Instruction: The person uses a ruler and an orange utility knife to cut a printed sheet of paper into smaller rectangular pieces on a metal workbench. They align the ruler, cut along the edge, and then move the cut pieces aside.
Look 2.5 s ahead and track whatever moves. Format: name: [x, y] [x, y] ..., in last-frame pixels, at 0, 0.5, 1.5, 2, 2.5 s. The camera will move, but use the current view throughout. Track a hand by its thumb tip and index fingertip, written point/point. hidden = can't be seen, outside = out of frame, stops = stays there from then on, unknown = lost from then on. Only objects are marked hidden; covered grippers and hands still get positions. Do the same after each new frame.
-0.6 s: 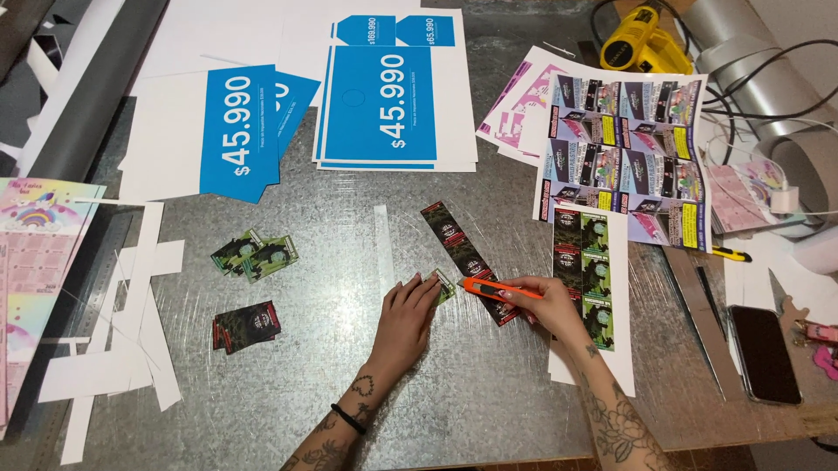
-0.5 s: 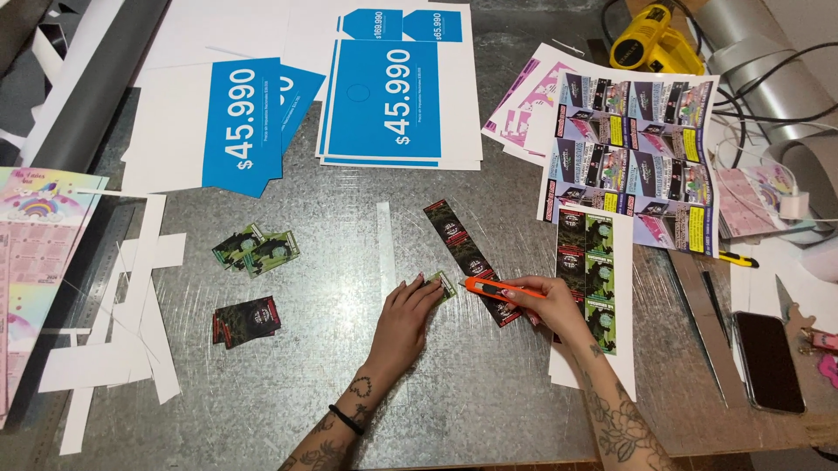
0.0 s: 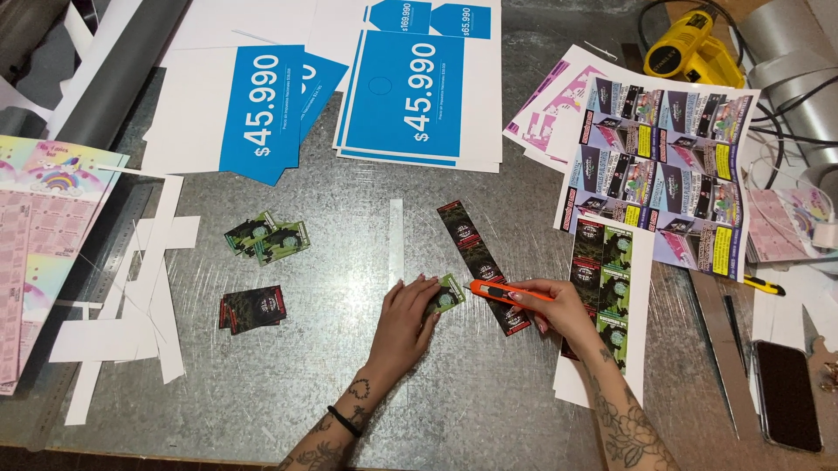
orange utility knife: [507, 293] [505, 293] [551, 319] [599, 371] [524, 319]
small green printed card: [443, 294] [440, 295] [299, 231] [278, 237] [291, 241]
left hand: [438, 312]/[441, 287] [439, 312]/[439, 281] [302, 233]/[303, 213] [289, 258]/[246, 203] [293, 262]/[276, 205]
right hand: [513, 297]/[510, 285] [512, 296]/[509, 283] [550, 329]/[541, 304] [554, 373]/[582, 391] [499, 332]/[522, 319]

